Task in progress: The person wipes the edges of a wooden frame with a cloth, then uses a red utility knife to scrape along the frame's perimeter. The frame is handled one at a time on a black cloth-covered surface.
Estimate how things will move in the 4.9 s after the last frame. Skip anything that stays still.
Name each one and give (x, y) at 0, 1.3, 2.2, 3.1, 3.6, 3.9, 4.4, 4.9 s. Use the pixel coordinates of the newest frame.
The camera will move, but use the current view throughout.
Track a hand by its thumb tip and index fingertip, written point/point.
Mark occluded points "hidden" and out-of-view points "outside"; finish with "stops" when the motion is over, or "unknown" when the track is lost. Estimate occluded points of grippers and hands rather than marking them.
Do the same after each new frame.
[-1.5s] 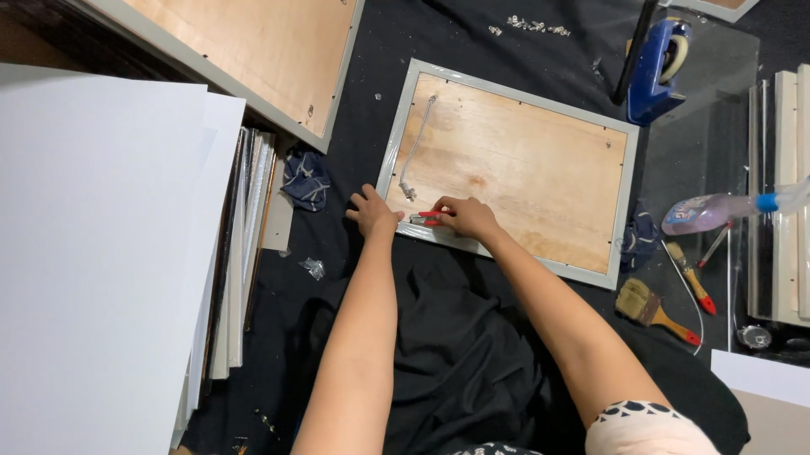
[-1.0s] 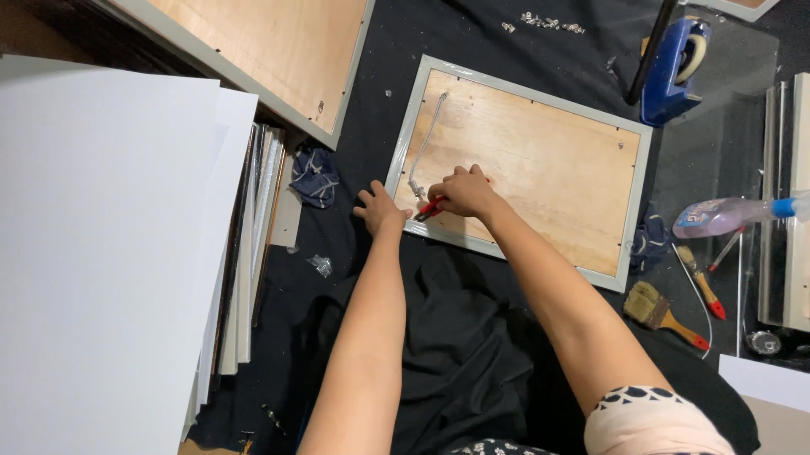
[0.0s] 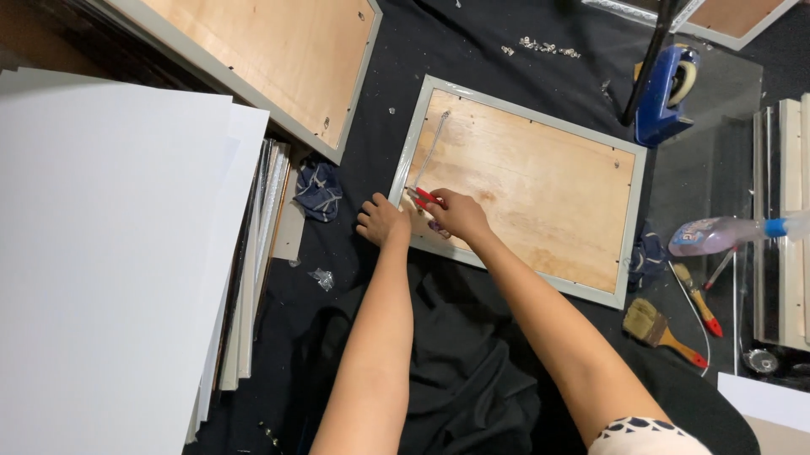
red utility knife: (430, 201) (423, 195) hidden (446, 131) (445, 126) (440, 128) (458, 130) (477, 132)
left hand: (405, 209)/(380, 201) (404, 208)/(379, 200) (400, 205)/(378, 196) (419, 193)/(386, 169) (420, 199)/(387, 171) (420, 200)/(387, 171) (411, 202)/(387, 169) (422, 205)/(389, 175)
right hand: (425, 207)/(430, 197) (415, 201)/(418, 188) (380, 184)/(383, 191) (450, 132)/(454, 126) (453, 128)/(453, 120) (446, 131)/(447, 125) (415, 117)/(418, 120) (469, 143)/(480, 131)

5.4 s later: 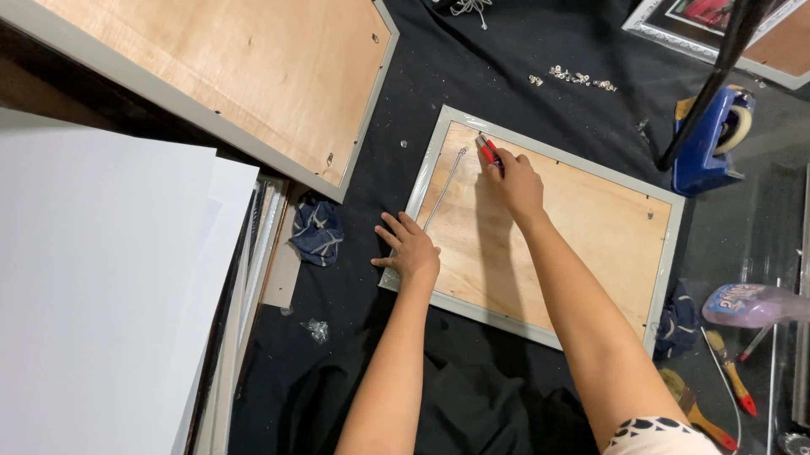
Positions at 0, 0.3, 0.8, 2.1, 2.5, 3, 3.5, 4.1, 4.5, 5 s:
red utility knife: (492, 155) (493, 155) (489, 148) (579, 197) (570, 187) (573, 176) (587, 162) (630, 261) (634, 303) (644, 294)
left hand: (435, 251)/(401, 217) (436, 250)/(400, 217) (436, 251)/(399, 218) (433, 252)/(398, 219) (433, 252)/(398, 219) (433, 251)/(398, 218) (433, 251)/(398, 218) (432, 252)/(396, 222) (483, 298)/(484, 257) (498, 307)/(476, 275)
right hand: (490, 166)/(499, 152) (490, 162)/(497, 151) (488, 159)/(499, 152) (581, 205)/(583, 190) (570, 193)/(573, 178) (575, 185)/(579, 176) (594, 171)/(584, 159) (624, 275)/(630, 250) (679, 318)/(677, 319) (639, 312)/(665, 290)

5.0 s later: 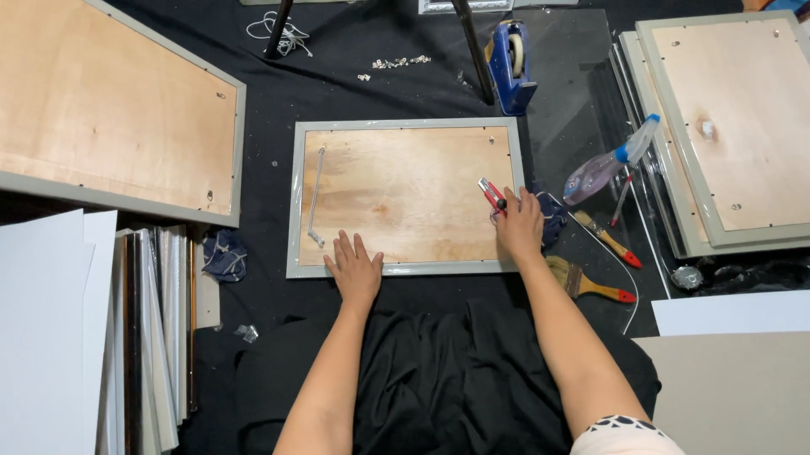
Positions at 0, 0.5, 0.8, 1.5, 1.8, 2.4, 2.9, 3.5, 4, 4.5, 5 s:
red utility knife: (496, 200) (506, 190) (510, 177) (492, 172) (490, 170) (522, 173) (500, 148) (502, 141) (495, 141) (518, 124) (514, 140)
left hand: (382, 255)/(357, 237) (383, 243)/(368, 229) stops
right hand: (500, 215)/(507, 189) (497, 199)/(504, 185) (505, 185)/(512, 174) (484, 169)/(498, 161) (491, 162)/(499, 157) (514, 160)/(516, 159) (497, 155)/(505, 144) (502, 149)/(504, 135) (498, 149)/(502, 138) (519, 123)/(516, 128) (519, 140)/(513, 139)

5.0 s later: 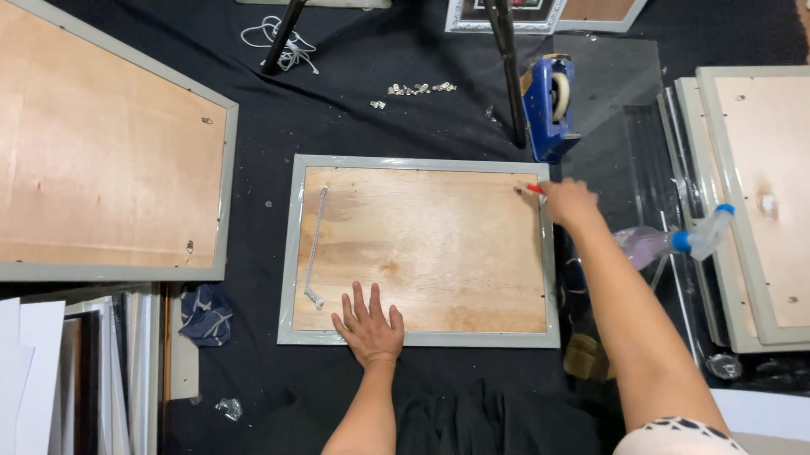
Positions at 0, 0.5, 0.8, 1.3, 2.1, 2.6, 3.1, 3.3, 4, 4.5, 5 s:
red utility knife: (540, 191) (522, 311) (531, 323) (524, 318) (522, 315) (528, 315) (578, 319) (586, 325) (579, 331) (576, 337) (568, 335)
left hand: (392, 307)/(375, 284) (389, 303)/(372, 281) (391, 304)/(372, 283) (391, 304)/(375, 282) (391, 305)/(375, 284) (393, 306)/(376, 284) (391, 305)/(375, 284) (393, 305)/(376, 284) (393, 306)/(376, 286) (515, 333)/(517, 306) (518, 337)/(526, 301)
right hand: (548, 193)/(539, 188) (517, 322)/(527, 295) (525, 326)/(542, 310) (520, 314)/(540, 305) (519, 310)/(537, 302) (533, 305)/(532, 299) (583, 309)/(579, 314) (583, 313)/(579, 314) (573, 327)/(574, 320) (563, 334)/(573, 346) (561, 338)/(565, 336)

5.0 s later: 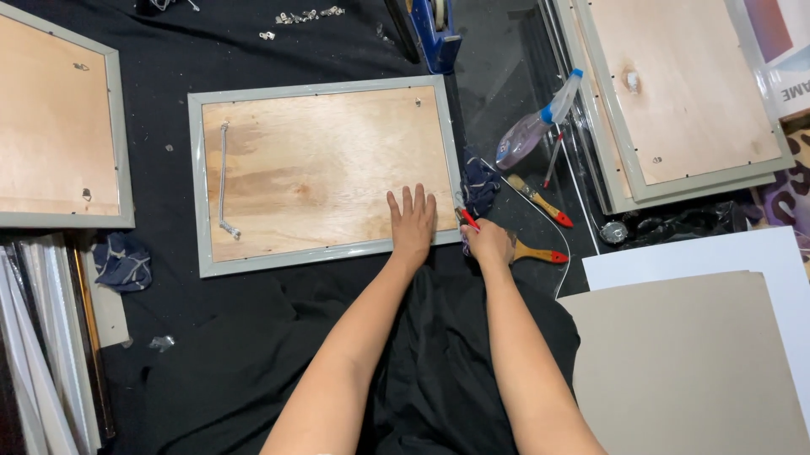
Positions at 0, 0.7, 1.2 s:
left hand: (429, 234)/(430, 200) (436, 220)/(440, 201) (437, 213)/(450, 199)
right hand: (465, 227)/(471, 227) (467, 221)/(475, 226) (488, 198)/(487, 203)

